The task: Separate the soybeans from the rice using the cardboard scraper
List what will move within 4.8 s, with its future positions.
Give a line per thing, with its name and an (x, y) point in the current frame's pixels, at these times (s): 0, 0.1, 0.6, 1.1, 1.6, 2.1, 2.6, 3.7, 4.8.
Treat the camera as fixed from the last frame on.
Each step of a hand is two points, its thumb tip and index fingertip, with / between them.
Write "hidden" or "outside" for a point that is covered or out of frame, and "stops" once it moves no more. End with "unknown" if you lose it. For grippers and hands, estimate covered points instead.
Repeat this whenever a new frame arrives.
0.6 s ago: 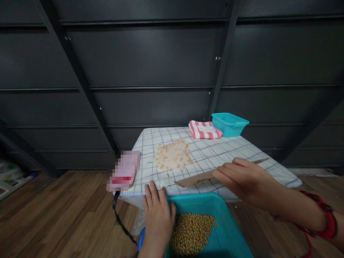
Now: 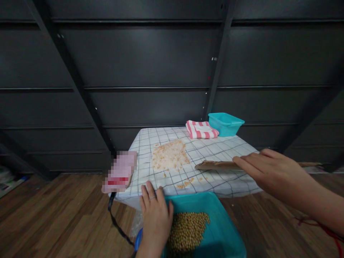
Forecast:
brown cardboard scraper: (239, 166) (240, 168) (237, 174) (230, 171) (232, 172) (238, 166) (224, 171) (227, 175) (230, 178)
left hand: (164, 199)/(159, 190) (164, 200)/(159, 191) (165, 205)/(165, 186) (159, 213)/(170, 187) (160, 205)/(166, 187) (165, 207)/(169, 182) stops
right hand: (255, 164)/(236, 162) (254, 165)/(235, 164) (253, 171)/(234, 172) (242, 168)/(228, 170) (241, 166)/(225, 166) (247, 163)/(231, 162) (233, 167)/(218, 168) (240, 174)/(226, 176) (249, 177)/(228, 177)

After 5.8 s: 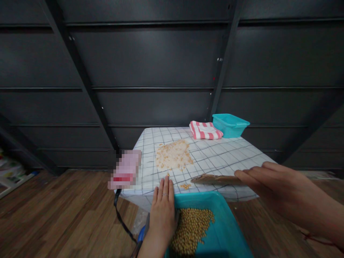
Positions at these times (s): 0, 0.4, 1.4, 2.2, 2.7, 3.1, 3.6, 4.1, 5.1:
brown cardboard scraper: (236, 180) (234, 180) (230, 179) (225, 177) (219, 179) (232, 189) (225, 166) (217, 139) (191, 142)
right hand: (258, 174)/(240, 182) (252, 175)/(235, 181) (246, 173)/(231, 179) (241, 173)/(228, 178) (228, 179)/(221, 186) (253, 184)/(242, 196) (235, 162)/(222, 166) (230, 135)/(216, 134) (199, 136)/(192, 134)

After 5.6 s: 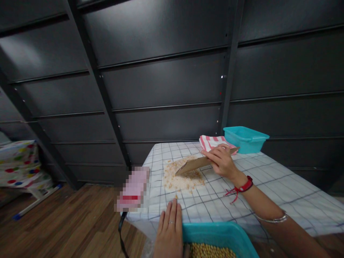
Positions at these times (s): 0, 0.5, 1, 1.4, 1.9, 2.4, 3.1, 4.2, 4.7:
brown cardboard scraper: (203, 162) (206, 160) (210, 163) (212, 161) (221, 161) (225, 166) (235, 177) (237, 186) (235, 190)
left hand: (174, 240)/(180, 205) (178, 241)/(181, 205) (178, 242)/(182, 206) (178, 239)/(182, 206) (175, 234)/(179, 204) (175, 235)/(177, 204) (189, 229)/(185, 204) (181, 235)/(179, 207) (180, 235)/(179, 207)
right hand: (211, 157)/(200, 153) (213, 156)/(205, 154) (214, 158)/(209, 157) (216, 153)/(213, 154) (226, 157)/(222, 161) (238, 163)/(226, 166) (244, 175)/(240, 176) (250, 180)/(240, 181) (248, 187)/(240, 187)

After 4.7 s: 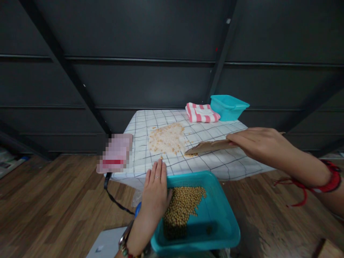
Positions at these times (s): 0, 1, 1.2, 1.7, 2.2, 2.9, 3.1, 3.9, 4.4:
brown cardboard scraper: (223, 145) (231, 152) (233, 152) (233, 153) (235, 152) (235, 165) (234, 165) (233, 176) (230, 148)
right hand: (238, 140)/(228, 142) (254, 145)/(236, 149) (259, 146)/(241, 151) (261, 150)/(243, 157) (266, 150)/(249, 157) (261, 163)/(244, 165) (256, 163)/(241, 165) (256, 172)/(247, 177) (250, 142)/(233, 147)

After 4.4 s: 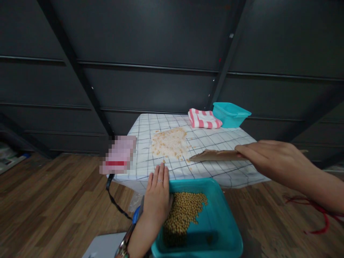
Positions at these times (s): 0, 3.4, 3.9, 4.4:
brown cardboard scraper: (234, 156) (235, 168) (231, 161) (228, 159)
right hand: (253, 150)/(236, 154) (254, 167)/(246, 174) (254, 160)/(238, 165) (246, 159)/(231, 163)

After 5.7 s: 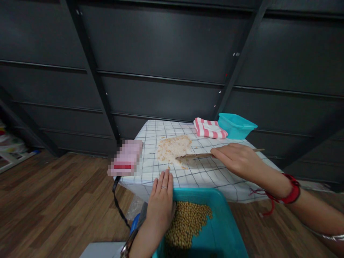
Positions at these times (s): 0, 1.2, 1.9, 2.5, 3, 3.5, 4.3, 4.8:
brown cardboard scraper: (213, 155) (215, 162) (216, 165) (217, 169) (224, 180) (233, 188) (216, 152) (220, 157)
right hand: (221, 153)/(213, 154) (227, 160)/(219, 161) (229, 164)/(220, 167) (233, 168)/(224, 175) (239, 183)/(240, 195) (257, 189)/(241, 193) (224, 150)/(218, 151) (228, 154)/(220, 155)

